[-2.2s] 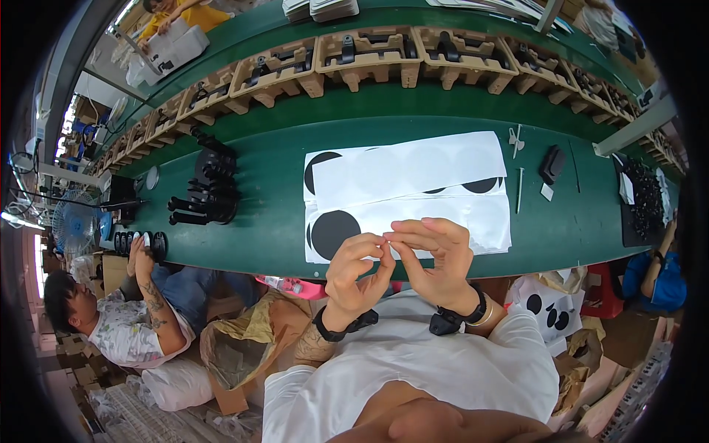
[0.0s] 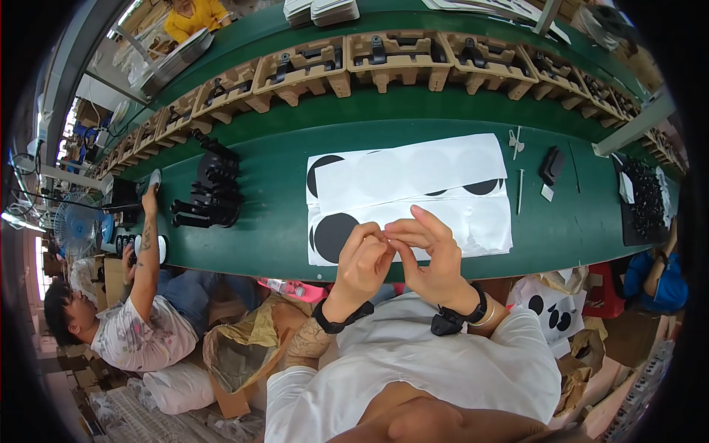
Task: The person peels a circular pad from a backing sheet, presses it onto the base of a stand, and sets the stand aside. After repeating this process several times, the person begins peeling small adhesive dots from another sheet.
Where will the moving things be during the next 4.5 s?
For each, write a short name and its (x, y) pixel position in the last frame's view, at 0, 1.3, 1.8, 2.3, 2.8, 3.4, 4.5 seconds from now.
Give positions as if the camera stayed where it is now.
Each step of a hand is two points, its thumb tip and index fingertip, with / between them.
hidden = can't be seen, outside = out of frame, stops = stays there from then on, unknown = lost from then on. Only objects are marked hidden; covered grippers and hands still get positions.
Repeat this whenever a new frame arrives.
left hand: (389, 240)/(383, 244) (393, 247)/(381, 262) (398, 247)/(388, 255) (393, 243)/(383, 254) (390, 234)/(389, 235) (388, 232)/(389, 221) (392, 237)/(377, 229)
right hand: (398, 243)/(413, 207) (415, 235)/(451, 175) (408, 239)/(443, 188) (402, 242)/(429, 197) (401, 240)/(383, 200) (391, 235)/(362, 204) (406, 232)/(427, 173)

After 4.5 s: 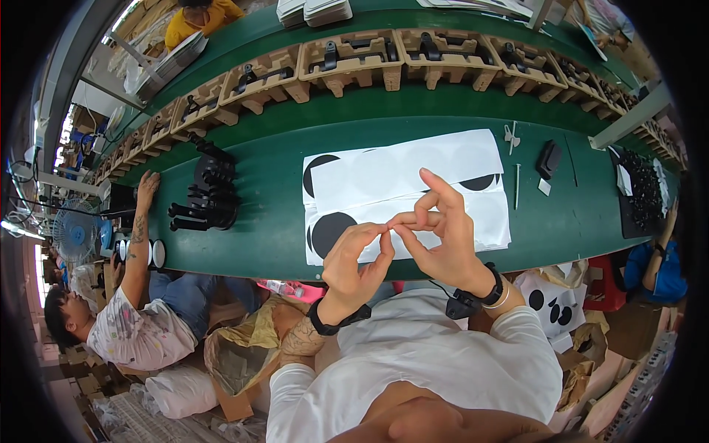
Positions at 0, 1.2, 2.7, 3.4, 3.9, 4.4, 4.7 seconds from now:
left hand: (388, 235)/(372, 227) (390, 237)/(371, 247) (399, 250)/(377, 257) (394, 238)/(381, 238) (391, 241)/(381, 239) (393, 247)/(378, 253) (402, 246)/(387, 241)
right hand: (402, 230)/(421, 169) (398, 238)/(405, 184) (413, 241)/(436, 173) (402, 239)/(404, 191) (404, 235)/(393, 190) (422, 231)/(440, 153) (420, 236)/(444, 160)

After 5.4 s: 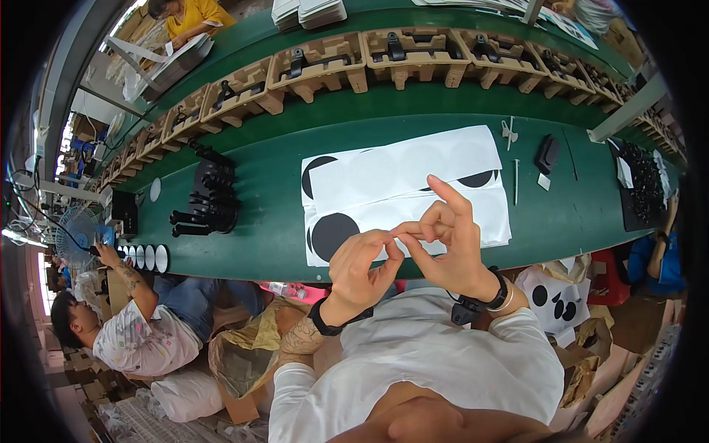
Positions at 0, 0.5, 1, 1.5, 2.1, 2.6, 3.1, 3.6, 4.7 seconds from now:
left hand: (394, 242)/(380, 238) (392, 234)/(375, 241) (387, 234)/(374, 233) (384, 239)/(371, 232) (393, 247)/(369, 247) (390, 244)/(369, 245) (394, 245)/(367, 249) (399, 265)/(374, 271) (400, 259)/(375, 286)
right hand: (407, 237)/(428, 175) (401, 237)/(404, 191) (400, 234)/(387, 209) (408, 234)/(431, 159) (410, 243)/(436, 169) (405, 242)/(428, 183) (404, 249)/(417, 186) (409, 257)/(420, 174) (413, 249)/(448, 194)

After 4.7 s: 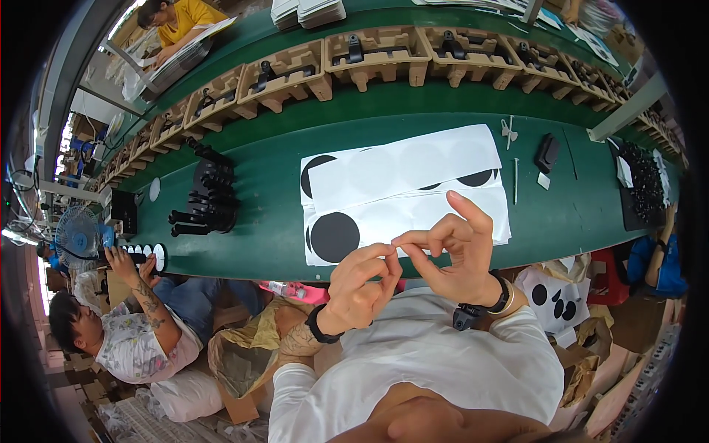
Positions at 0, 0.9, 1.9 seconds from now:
left hand: (399, 258)/(373, 285) (401, 264)/(390, 275) (402, 267)/(379, 282)
right hand: (412, 247)/(447, 192) (412, 252)/(415, 179) (420, 254)/(435, 173)

